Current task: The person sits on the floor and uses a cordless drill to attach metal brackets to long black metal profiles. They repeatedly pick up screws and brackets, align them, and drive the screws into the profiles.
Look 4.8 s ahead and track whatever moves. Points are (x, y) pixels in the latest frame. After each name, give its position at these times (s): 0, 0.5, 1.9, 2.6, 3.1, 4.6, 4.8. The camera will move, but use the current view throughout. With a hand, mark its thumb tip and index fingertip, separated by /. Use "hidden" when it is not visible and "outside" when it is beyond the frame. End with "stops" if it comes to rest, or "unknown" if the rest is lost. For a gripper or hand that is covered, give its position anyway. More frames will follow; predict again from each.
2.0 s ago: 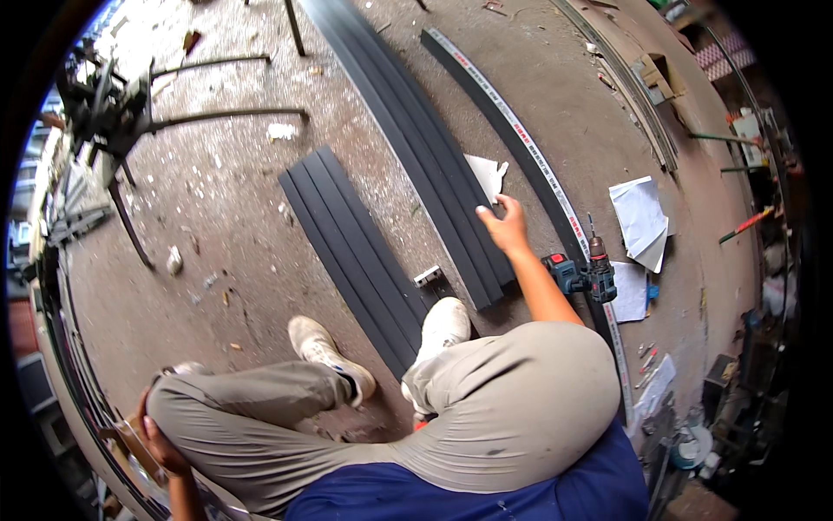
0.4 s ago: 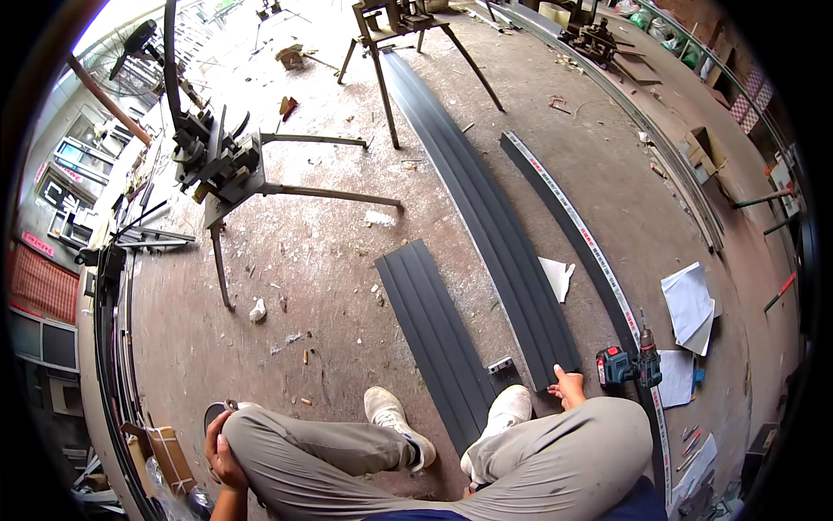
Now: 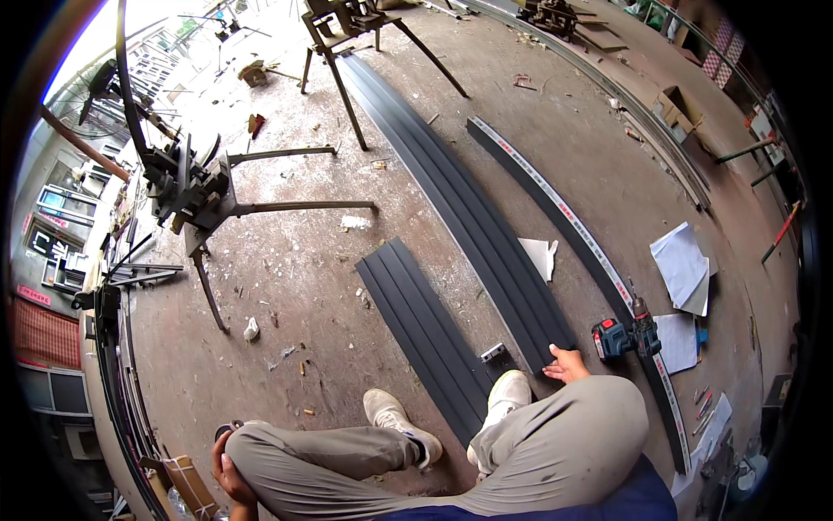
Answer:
long black ribbed metal profile: (452, 193) (455, 203) (420, 191) stops
small silver angle bracket with screw: hidden hidden hidden hidden hidden (248, 459) (229, 435)
left hand: (224, 456)/(227, 435) (221, 456)/(225, 435) (258, 472)/(257, 458) (268, 479)/(268, 478) (271, 459)/(269, 452) (257, 460)/(246, 455) (235, 441)/(229, 434)
right hand: (550, 345)/(551, 356) (531, 330)/(532, 339) (628, 390)/(585, 354) (657, 331)/(613, 342) (682, 393)/(638, 393) (678, 349)/(638, 342) (644, 323)/(625, 304)

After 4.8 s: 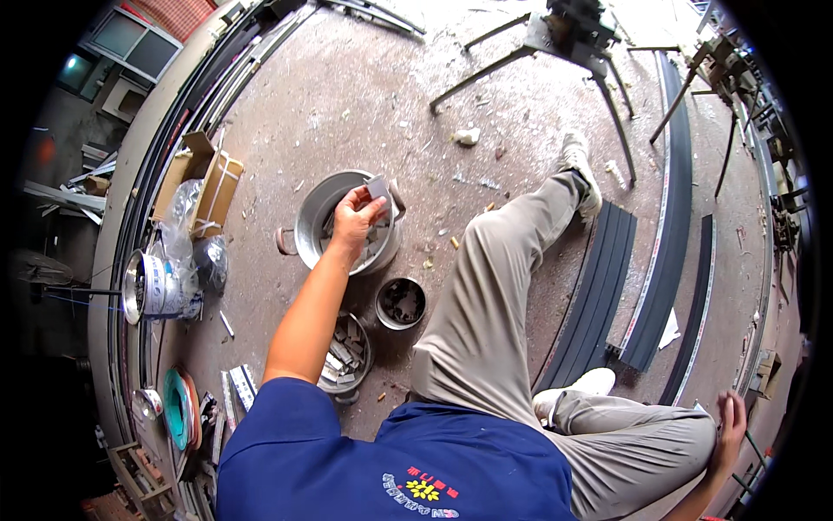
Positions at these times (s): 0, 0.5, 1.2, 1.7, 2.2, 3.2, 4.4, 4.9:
small silver angle bracket with screw: (377, 189) (327, 223) (621, 269) (660, 316) (663, 328) (648, 334) (657, 341) (656, 343)
left hand: (381, 199)/(377, 188) (334, 229)/(331, 216) (613, 257)/(616, 257) (655, 309)/(652, 305) (661, 314)/(658, 322) (647, 317)/(647, 323) (656, 355)/(662, 314) (655, 350)/(664, 307)
right hand: (731, 409)/(728, 395) (687, 372)/(693, 342) (671, 335)/(681, 320) (669, 340)/(678, 331) (668, 348)/(679, 340) (681, 359)/(687, 354) (671, 339)/(670, 326) (671, 338)/(666, 336)

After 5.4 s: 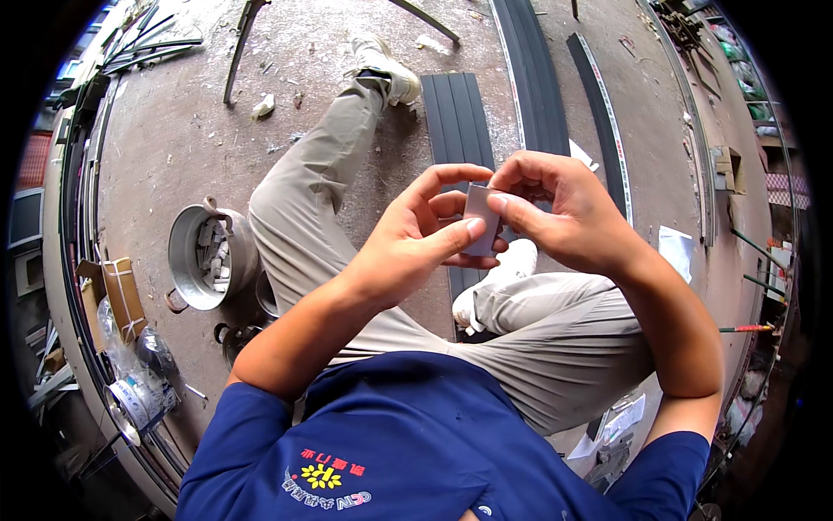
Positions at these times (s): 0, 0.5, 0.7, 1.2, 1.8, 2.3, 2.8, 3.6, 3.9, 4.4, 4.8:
small silver angle bracket with screw: (482, 219) (484, 215) (484, 214) (486, 214) (480, 190) (478, 187) (481, 184) stops
left hand: (481, 222)/(487, 176) (488, 237)/(491, 182) (478, 241)/(489, 201) (470, 231)/(491, 209) (463, 201)/(476, 177) (468, 202)/(474, 163) (467, 203)/(474, 160) (465, 197)/(475, 166) (468, 195)/(475, 170) (478, 194)/(485, 168) (464, 192)/(480, 164)
right hand: (495, 201)/(496, 206) (500, 199)/(500, 204) (503, 196)/(501, 201) (505, 192)/(499, 202) (501, 200)/(509, 195) (507, 196)/(515, 187) (508, 197)/(517, 190) (511, 189)/(518, 189) stops

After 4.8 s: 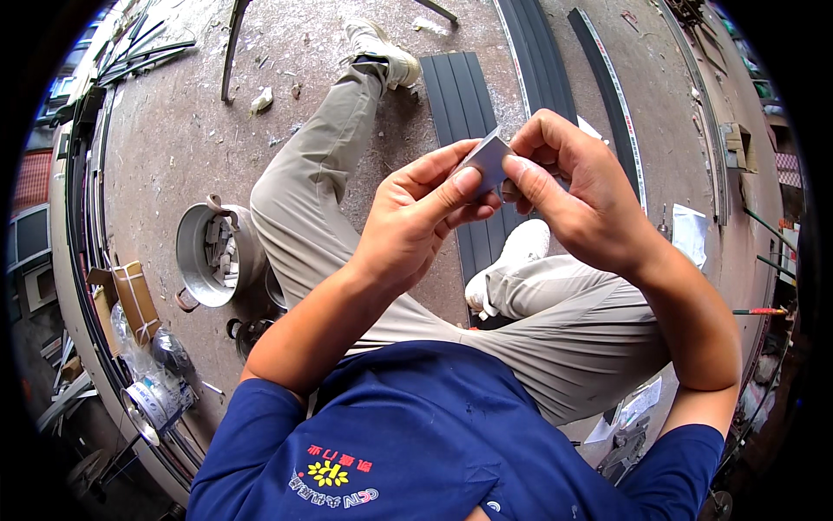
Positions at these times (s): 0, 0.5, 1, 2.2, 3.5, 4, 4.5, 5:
left hand: (464, 173)/(480, 143) (460, 166)/(480, 140) (467, 181)/(481, 142) (477, 175)/(488, 148) (480, 180)/(483, 158) (479, 172)/(486, 163) (483, 172)/(494, 159) (485, 172)/(498, 156)

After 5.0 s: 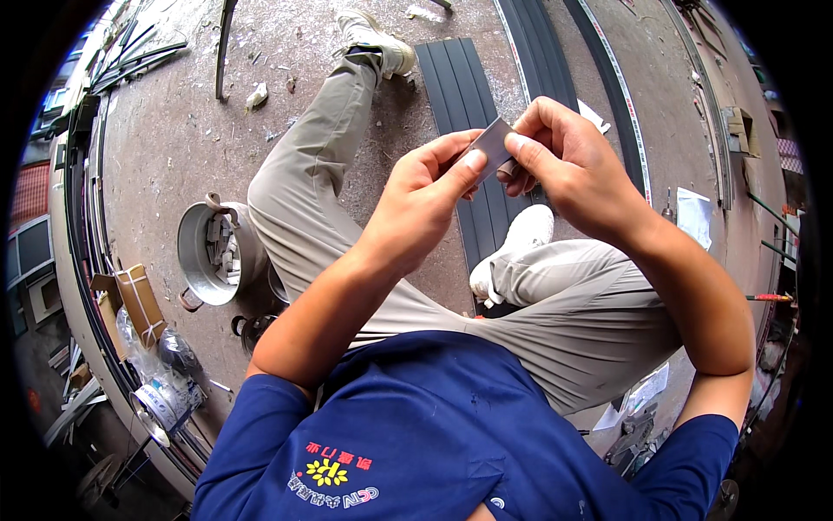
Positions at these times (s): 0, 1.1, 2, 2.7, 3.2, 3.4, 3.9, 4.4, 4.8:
small silver angle bracket with screw: (488, 148) (491, 147) (492, 148) (488, 147) (492, 139) (491, 139) (489, 137) stops
left hand: (484, 157)/(497, 140) (483, 155)/(490, 149) (473, 151)/(491, 143) (467, 149)/(482, 143) (477, 147)/(485, 129) (478, 147)/(486, 130) (479, 147)/(485, 125) stops
right hand: (511, 140)/(515, 152) (510, 136)/(513, 146) (515, 132)/(517, 142) (511, 147)/(521, 151) (517, 149)/(525, 142) stops

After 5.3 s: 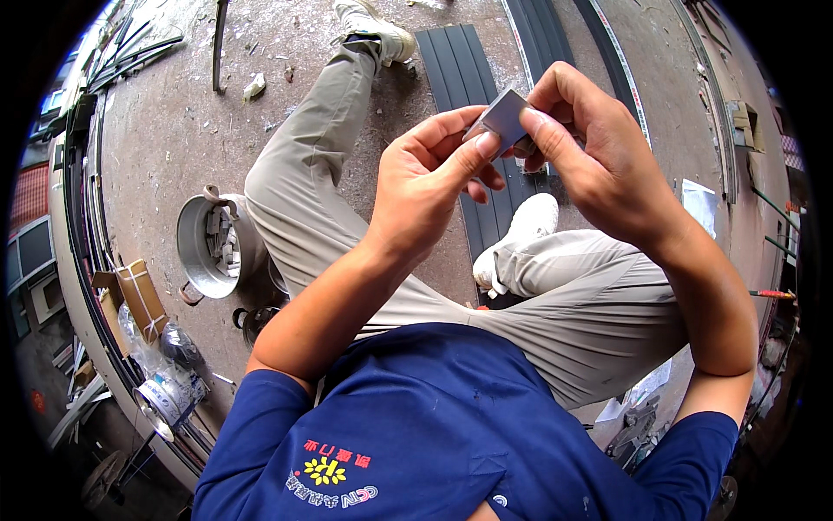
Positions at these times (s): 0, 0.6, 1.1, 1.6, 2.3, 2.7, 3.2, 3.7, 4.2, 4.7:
small silver angle bracket with screw: (501, 121) (502, 125) (494, 127) (493, 128) (494, 127) (500, 124) (539, 89) (572, 153) (580, 173) (580, 174)
left hand: (494, 138)/(494, 112) (491, 133)/(499, 120) (477, 140)/(489, 120) (488, 149)/(489, 118) (488, 147)/(488, 120) (484, 139)/(491, 121) (506, 109)/(517, 91) (259, 167)/(248, 159) (244, 171)/(239, 162) (244, 170)/(239, 160)
right hand: (528, 119)/(536, 126) (529, 122)/(538, 128) (524, 132)/(534, 125) (524, 121)/(528, 126) (520, 126)/(531, 134) (525, 116)/(529, 125) (548, 99)/(550, 98) (621, 124)/(622, 122) (590, 178)/(589, 175) (591, 178)/(590, 176)

